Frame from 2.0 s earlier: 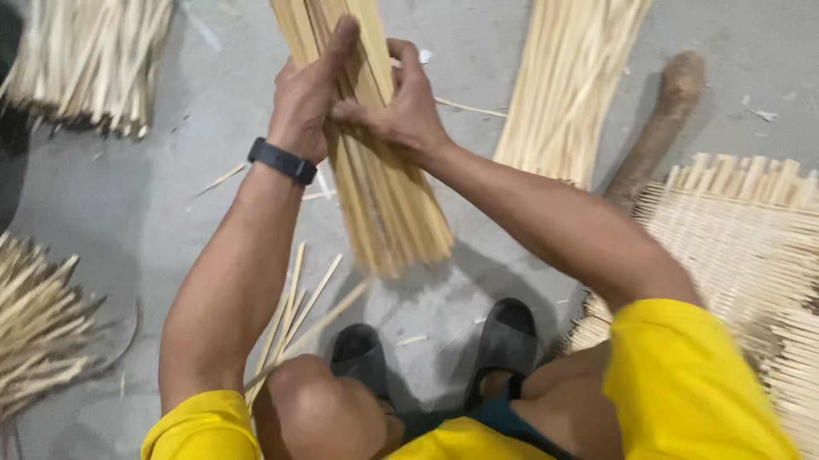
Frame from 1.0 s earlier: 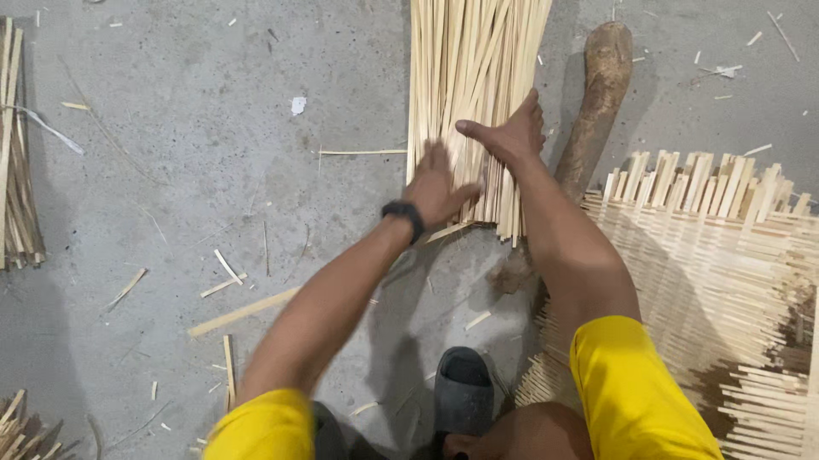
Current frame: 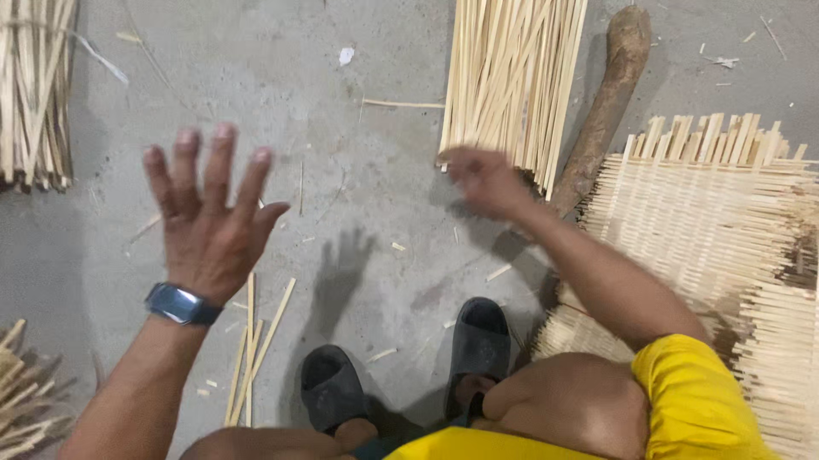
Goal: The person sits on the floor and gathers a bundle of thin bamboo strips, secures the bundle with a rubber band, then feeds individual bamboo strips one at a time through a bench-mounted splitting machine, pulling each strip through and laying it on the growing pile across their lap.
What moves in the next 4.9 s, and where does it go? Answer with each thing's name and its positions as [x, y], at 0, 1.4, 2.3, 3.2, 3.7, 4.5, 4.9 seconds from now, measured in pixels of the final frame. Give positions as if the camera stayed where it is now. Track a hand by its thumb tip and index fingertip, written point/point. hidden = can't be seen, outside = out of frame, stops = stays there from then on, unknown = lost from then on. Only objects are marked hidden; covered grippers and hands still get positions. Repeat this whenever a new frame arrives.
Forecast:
small handful of bamboo strips: [250, 358] outside [77, 308] hidden hidden hidden hidden
left hand: [277, 205]/[260, 160] outside outside [226, 398]/[205, 408] [214, 356]/[191, 342] outside unknown
right hand: [446, 182]/[441, 174] [325, 258]/[323, 241] [208, 322]/[178, 275] [463, 64]/[477, 62] [473, 104]/[495, 65] outside unknown

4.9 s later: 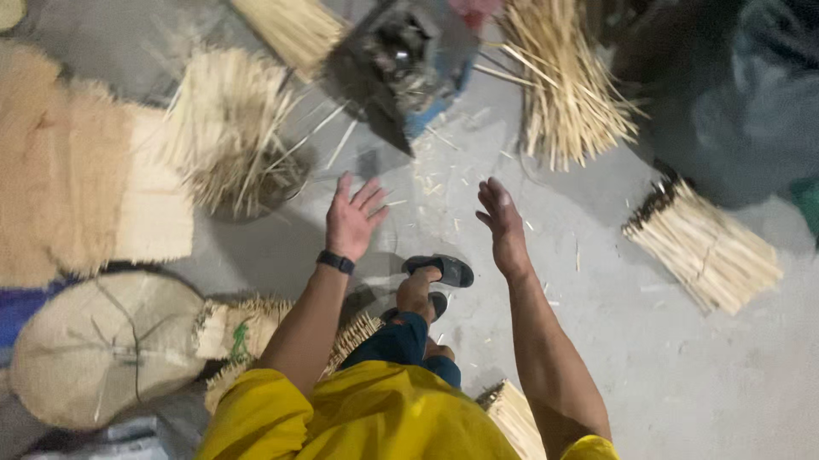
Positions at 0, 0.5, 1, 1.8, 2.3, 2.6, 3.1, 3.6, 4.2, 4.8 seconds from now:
large bundle of bamboo strips: [288, 26] [288, 26] [288, 26] [288, 26] [288, 26] [288, 26] [288, 26] [288, 26] outside outside
left hand: [342, 186]/[349, 176] [210, 178]/[239, 167] [116, 160]/[148, 155] [21, 55]/[52, 55] outside/[18, 42] [49, 62]/[64, 54] outside outside outside outside
right hand: [504, 200]/[492, 182] [419, 108]/[404, 106] [415, 82]/[404, 93] outside outside outside outside outside outside outside

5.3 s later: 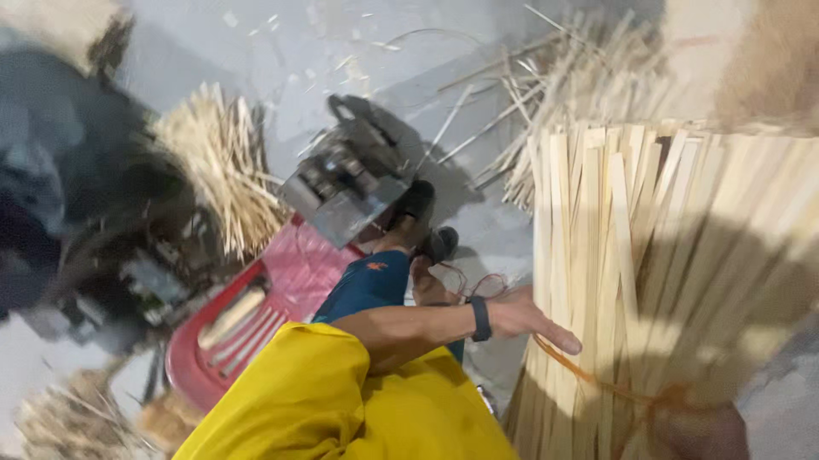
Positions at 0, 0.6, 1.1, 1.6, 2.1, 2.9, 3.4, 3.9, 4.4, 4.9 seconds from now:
large bundle of bamboo strips: [633, 351] [624, 273] [544, 273] [388, 225] [334, 234] [354, 254] [351, 245] [347, 246] [346, 248] [336, 253]
orange tie band: [621, 390] [626, 328] [534, 324] [356, 258] [332, 269] [345, 258] [344, 254] [354, 252] [361, 250] [337, 260]
left hand: [572, 348]/[594, 311] [535, 325]/[543, 258] [442, 322]/[456, 258] [304, 247]/[325, 208] [289, 269]/[320, 239] [292, 290]/[311, 282] [243, 166]/[227, 142] [225, 142]/[264, 122] [216, 150]/[262, 124] [251, 159]/[260, 127]
right hand: [638, 363]/[676, 343] [657, 336]/[670, 288] [562, 323]/[581, 277] [363, 266]/[390, 201] [316, 274]/[345, 217] [367, 261]/[380, 222] [369, 255]/[376, 243] [376, 249]/[376, 247] [380, 258]/[382, 262] [406, 287]/[403, 283]

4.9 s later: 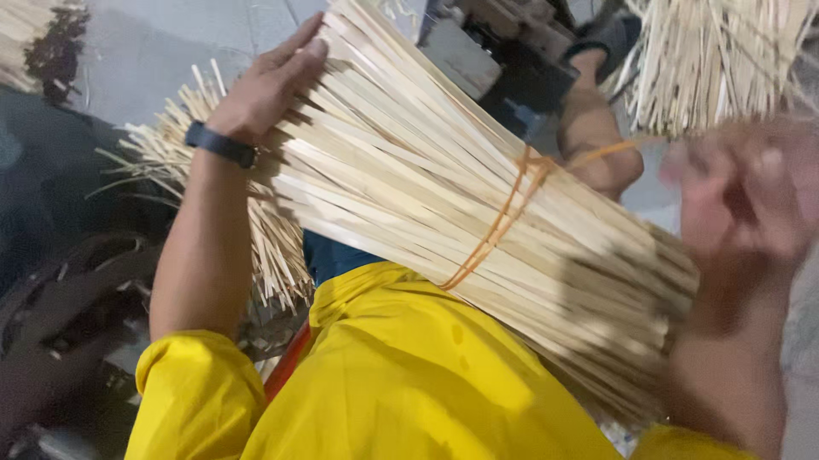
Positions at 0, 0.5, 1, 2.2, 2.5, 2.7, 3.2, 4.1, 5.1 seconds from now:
large bundle of bamboo strips: [480, 217] [476, 224] [501, 252] [482, 244] [479, 241] [486, 241] [472, 231] [479, 234] [488, 237]
orange tie band: [505, 215] [486, 252] [517, 243] hidden hidden hidden [670, 204] stops
left hand: [315, 53]/[312, 15] [308, 59]/[296, 22] [384, 64]/[366, 25] [540, 197]/[539, 169] [539, 200]/[530, 176] [546, 198]/[539, 172] [379, 12]/outside [357, 65]/[331, 28] [411, 112]/[408, 91]
right hand: [748, 180]/[730, 178] [523, 235]/[523, 228] [550, 314]/[570, 304] [687, 397]/[705, 395] [732, 380]/[752, 377] [757, 240]/[778, 222] [520, 145]/[505, 166] [558, 147]/[545, 158] [535, 200]/[523, 196]

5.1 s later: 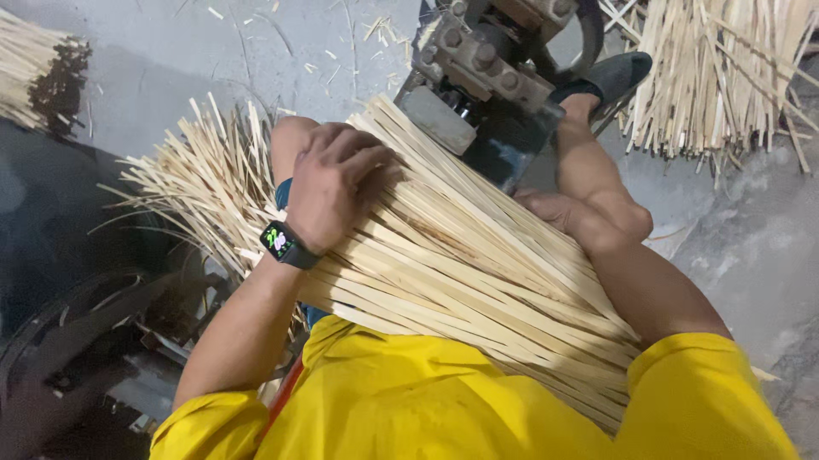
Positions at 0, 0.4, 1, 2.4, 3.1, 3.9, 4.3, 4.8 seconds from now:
large bundle of bamboo strips: [480, 275] [477, 276] [491, 299] [493, 281] stops
single thin bamboo strip: hidden hidden [486, 193] [412, 39] [279, 17] stops
single thin bamboo strip: hidden hidden hidden hidden [610, 181] [410, 47] [308, 32] [308, 32]
single thin bamboo strip: hidden hidden hidden hidden hidden hidden [546, 225] [622, 193]
left hand: [394, 174]/[390, 155] [394, 174]/[385, 156] [402, 161]/[401, 155] outside/[353, 3] outside/[371, 6] [373, 7]/[372, 11] stops
right hand: [528, 237]/[517, 231] [503, 215]/[495, 217] [528, 242]/[525, 227] [531, 207]/[533, 199] [610, 185]/[610, 184] [511, 228]/[515, 224] [553, 227]/[557, 228] [611, 194]/[612, 202]

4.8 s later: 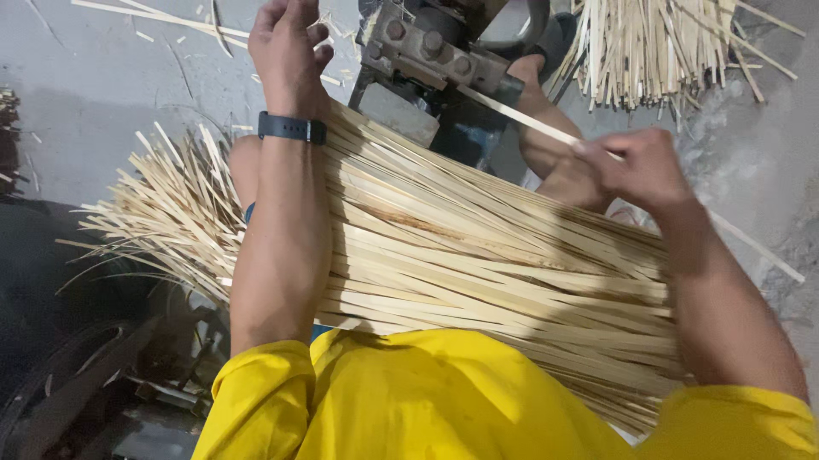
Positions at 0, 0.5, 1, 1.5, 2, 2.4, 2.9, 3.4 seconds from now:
single thin bamboo strip: [589, 149] [482, 101] [343, 31] [313, 72] [321, 84] [399, 97] [350, 146] [225, 115]
single thin bamboo strip: hidden hidden hidden [621, 165] [628, 170] [766, 151] hidden hidden
left hand: outside/[298, 1] [320, 9]/[328, 23] [326, 20]/[332, 13] outside/[248, 4] outside/[280, 5] outside/[392, 23] outside/[306, 7] [104, 17]/[138, 42]
right hand: [579, 152]/[581, 160] [565, 155]/[570, 170] [507, 196]/[509, 187] [639, 167]/[634, 166] [640, 175]/[641, 174] [783, 47]/[757, 66] [562, 90]/[555, 79] [533, 197]/[531, 193]

